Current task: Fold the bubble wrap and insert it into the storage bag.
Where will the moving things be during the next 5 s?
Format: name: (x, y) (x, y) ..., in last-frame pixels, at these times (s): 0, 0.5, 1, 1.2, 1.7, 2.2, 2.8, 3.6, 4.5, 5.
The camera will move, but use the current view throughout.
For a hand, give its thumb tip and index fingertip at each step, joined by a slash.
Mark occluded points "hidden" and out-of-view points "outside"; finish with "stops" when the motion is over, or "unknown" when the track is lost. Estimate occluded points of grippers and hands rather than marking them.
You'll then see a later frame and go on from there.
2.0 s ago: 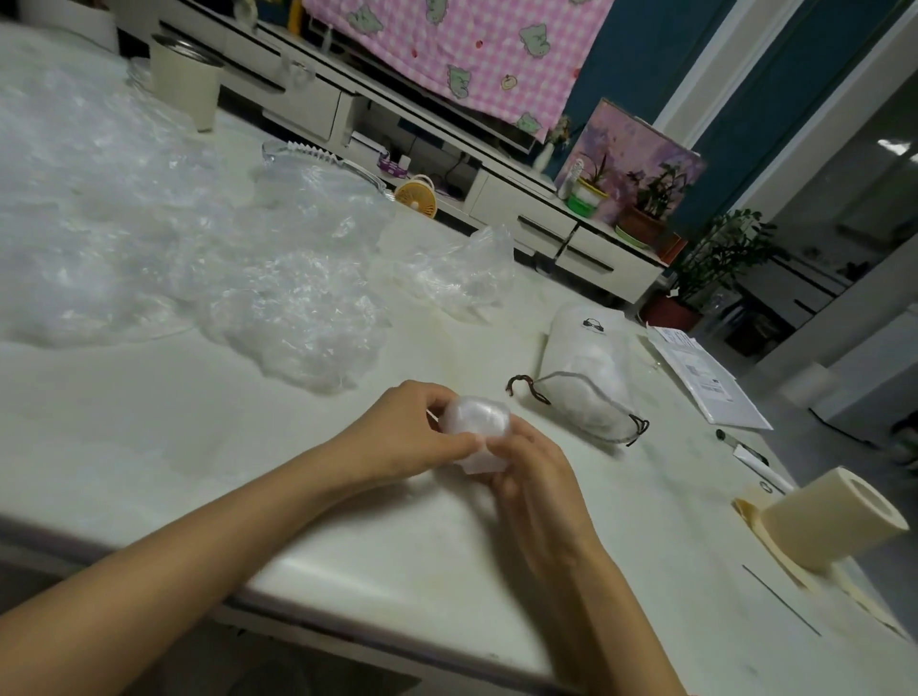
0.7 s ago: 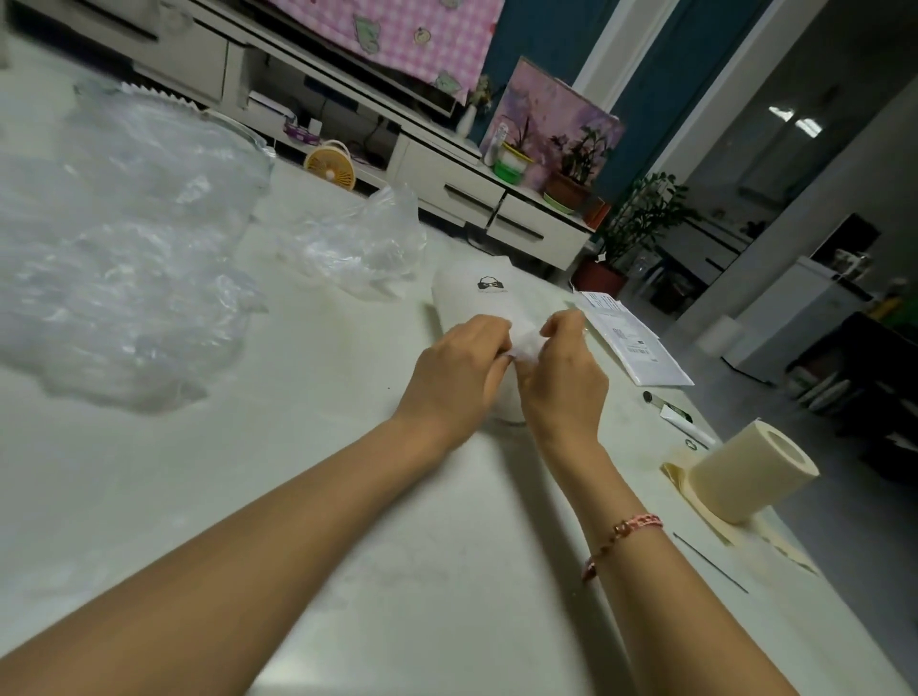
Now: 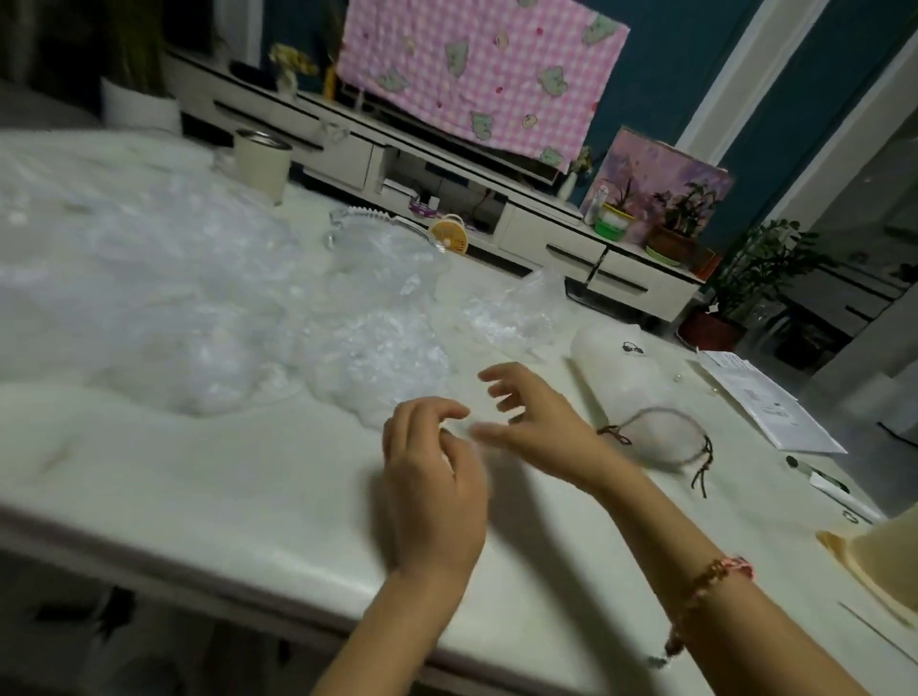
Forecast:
clear bubble wrap piece: (380, 370) (441, 421) (562, 530) (531, 520) (563, 526) (571, 535) (554, 553) (581, 517) (570, 524) (562, 555)
left hand: (438, 433)/(466, 411) (387, 425)/(395, 398) (535, 517)/(531, 468) (524, 528)/(524, 476) (563, 455)/(546, 433) (551, 459)/(532, 449) (587, 567)/(564, 473) (625, 551)/(581, 533) (543, 475)/(494, 482) (503, 374)/(479, 385)
right hand: (467, 426)/(474, 374) (513, 440)/(513, 440) (645, 522)/(618, 486) (564, 515)/(569, 471) (626, 517)/(637, 536) (679, 550)/(677, 531) (579, 539)/(577, 475) (624, 529)/(624, 541) (655, 498)/(643, 486) (530, 493)/(543, 490)

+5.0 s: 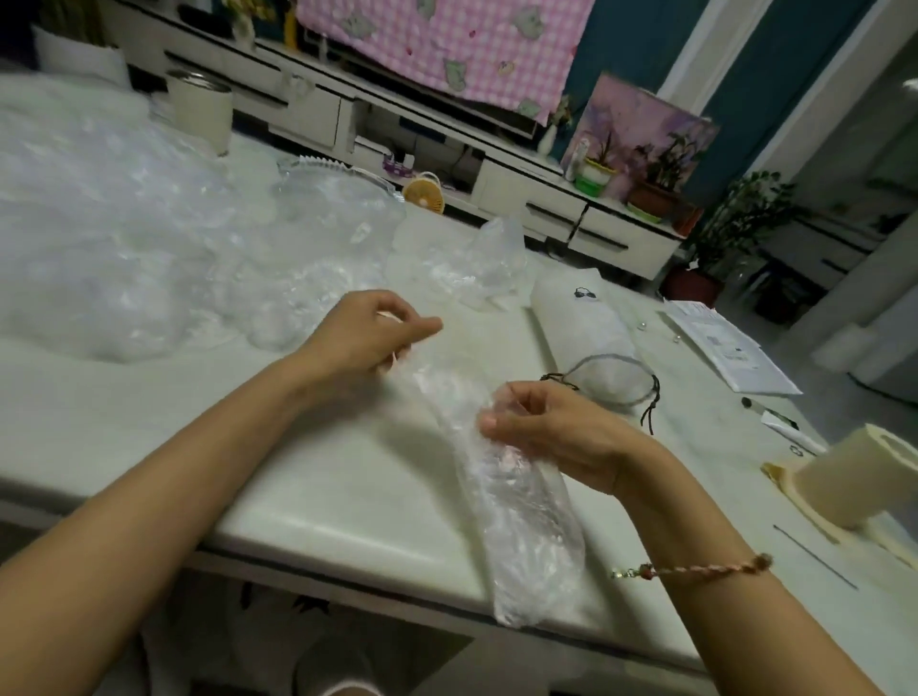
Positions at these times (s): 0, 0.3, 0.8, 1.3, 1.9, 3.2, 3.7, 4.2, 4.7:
clear bubble wrap piece: (509, 488) (482, 457) (457, 433) (442, 397) (460, 375) (466, 405) (466, 405) (531, 388) (629, 413)
left hand: (446, 314)/(424, 327) (484, 378)/(473, 393) (459, 356)/(483, 373) (441, 375)/(452, 373) (474, 383)/(470, 371) (449, 382)/(472, 381) (452, 374)/(466, 366) (540, 378)/(544, 405) (616, 409)/(616, 409)
right hand: (471, 427)/(487, 426) (480, 396)/(479, 394) (487, 385)/(450, 374) (446, 423)/(428, 410) (458, 384)/(464, 409) (468, 418)/(461, 416) (465, 410)/(460, 414) (527, 392)/(517, 384) (621, 425)/(637, 410)

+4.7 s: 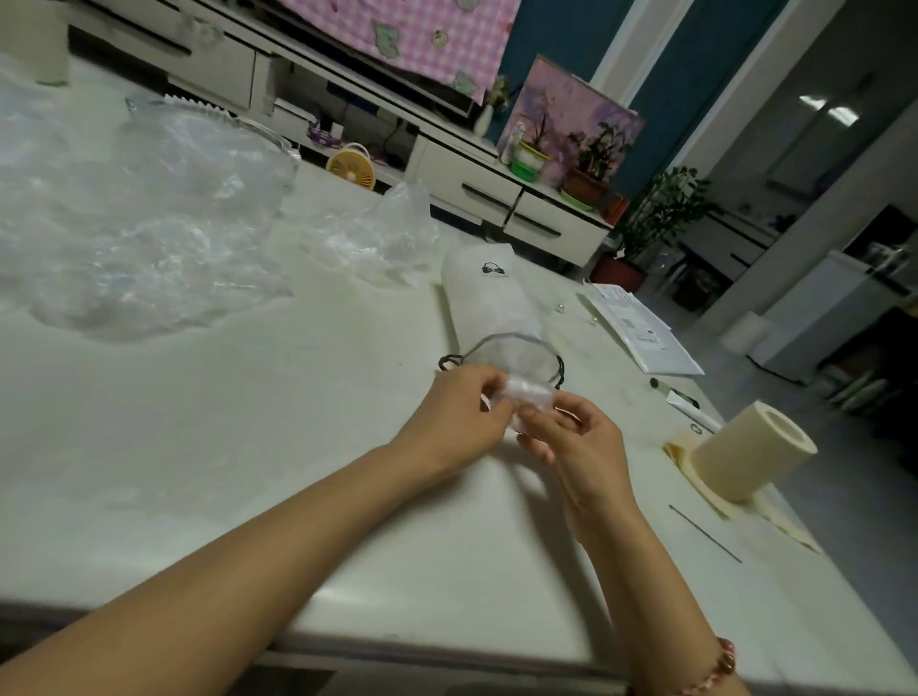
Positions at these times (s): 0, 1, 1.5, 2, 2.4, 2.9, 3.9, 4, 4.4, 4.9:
white mesh drawstring bag: (496, 313) (472, 282) (490, 322) stops
clear bubble wrap piece: (158, 284) (158, 284) (158, 284) (319, 379) (343, 438) (312, 476) (327, 434) (324, 428) (316, 425) (285, 463)
left hand: (512, 393)/(513, 393) (415, 328)/(416, 323) (68, 312)/(89, 286) (200, 359)/(209, 340) (302, 360)/(285, 358) (345, 476)/(326, 383) (280, 430)/(268, 469) (271, 389)/(250, 452) (244, 372)/(181, 360) (275, 346)/(189, 315)
right hand: (518, 411)/(535, 393) (451, 331)/(466, 309) (114, 283)/(101, 265) (356, 366)/(340, 355) (468, 396)/(472, 391) (321, 458)/(347, 388) (395, 406)/(405, 448) (393, 389)/(411, 439) (402, 381)/(439, 383) (283, 376)/(323, 275)

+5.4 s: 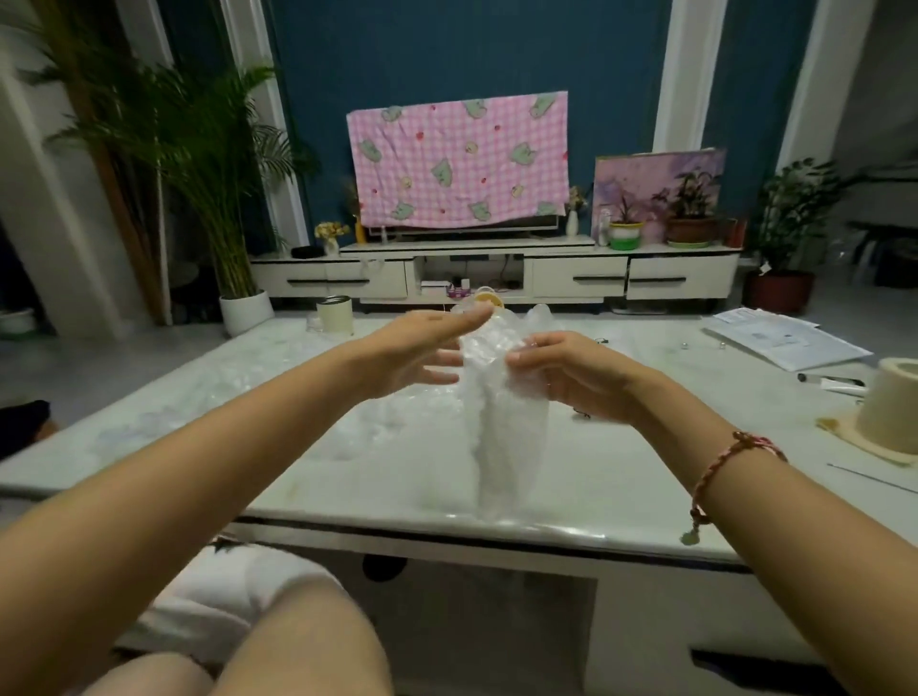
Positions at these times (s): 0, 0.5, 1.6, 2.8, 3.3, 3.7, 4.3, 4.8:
white mesh drawstring bag: (617, 372) (617, 372) (617, 372) (617, 372) (617, 372) (617, 372) (614, 367) (596, 358)
clear bubble wrap piece: (505, 409) (531, 402) (529, 429) (547, 438) (544, 437) (576, 426) (610, 416) hidden
left hand: (491, 317)/(488, 332) (516, 318)/(530, 354) (540, 392)/(541, 416) (534, 432)/(537, 427) (535, 411)/(543, 402) (583, 416)/(602, 414) (578, 391)/(576, 392) (583, 400)/(586, 401)
right hand: (500, 363)/(494, 360) (561, 366)/(527, 347) (530, 422)/(535, 440) (538, 430)/(550, 425) (539, 433)/(545, 432) (582, 425)/(570, 425) (611, 412)/(621, 402) (605, 405)/(602, 375)

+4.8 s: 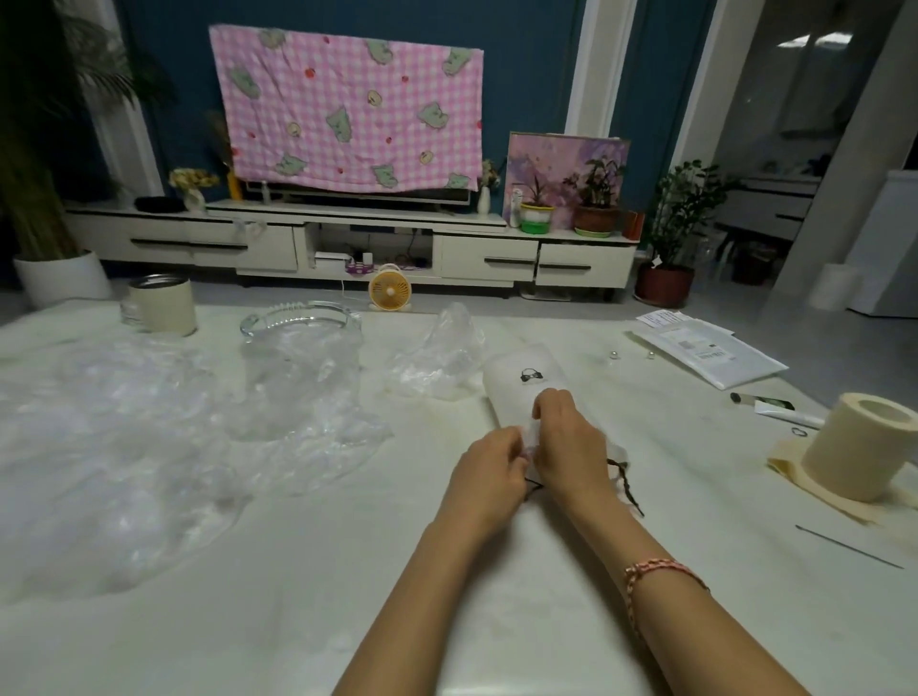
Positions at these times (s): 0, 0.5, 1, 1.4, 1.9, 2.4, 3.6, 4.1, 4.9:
white mesh drawstring bag: (534, 390) (543, 406) (546, 422) stops
clear bubble wrap piece: (323, 448) (330, 434) (407, 426) (420, 467) (384, 552) (443, 598) (464, 605) (418, 635) (426, 617)
left hand: (517, 453)/(521, 451) (348, 447)/(349, 439) (366, 377)/(394, 385) (362, 415)/(364, 426) (268, 500)/(298, 512) (403, 507)/(374, 488) (384, 520)/(377, 499) (453, 648)/(436, 558) (406, 693)/(394, 576)
right hand: (542, 451)/(542, 414) (518, 470)/(512, 442) (438, 460)/(429, 443) (427, 493)/(429, 480) (512, 573)/(451, 554) (494, 510)/(478, 569) (476, 536)/(468, 496) (430, 654)/(437, 541) (497, 584)/(505, 617)

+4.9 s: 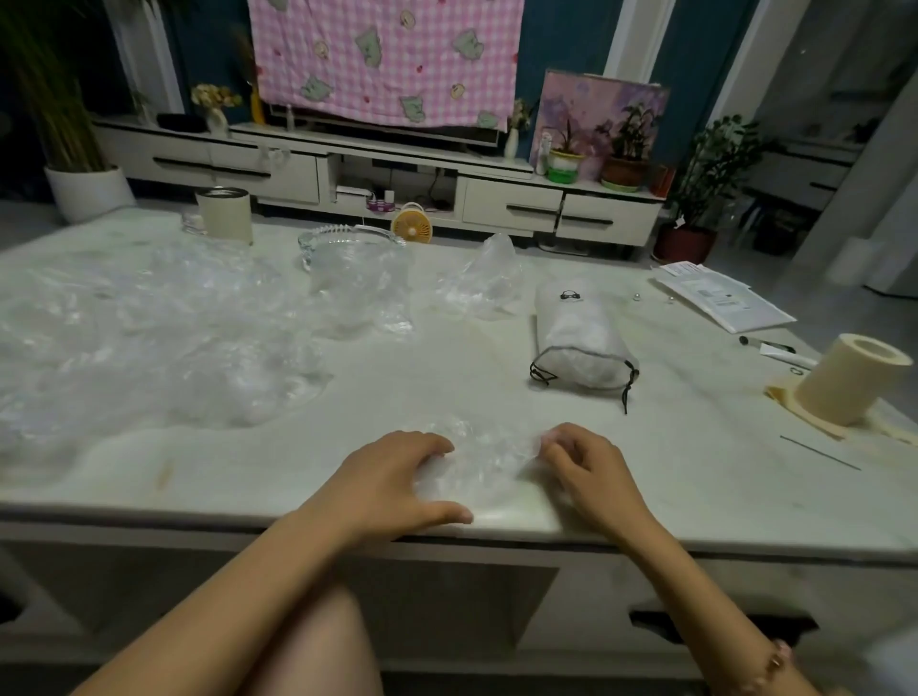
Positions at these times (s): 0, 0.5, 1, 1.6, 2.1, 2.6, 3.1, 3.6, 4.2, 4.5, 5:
clear bubble wrap piece: (485, 462) (454, 446) (480, 450) (469, 464) (461, 488) (453, 493) (432, 461) (439, 436) (461, 429) (465, 433) (460, 466)
left hand: (478, 499)/(461, 432) (404, 396)/(381, 445) (417, 409)/(381, 432) (445, 398)/(435, 394) (452, 393)/(447, 411) (423, 383)/(451, 409) (417, 425)/(436, 421) (438, 409)/(446, 416) (435, 432)/(452, 420) (427, 430)/(459, 406) (428, 428)/(461, 442)
right hand: (540, 444)/(546, 467) (515, 415)/(540, 461) (562, 418)/(573, 423) (435, 422)/(405, 382) (436, 416)/(428, 406) (462, 421)/(459, 429) (454, 490)/(429, 402) (441, 437)/(436, 465) (453, 433)/(452, 407) (462, 439)/(478, 423) (456, 479)/(441, 447)

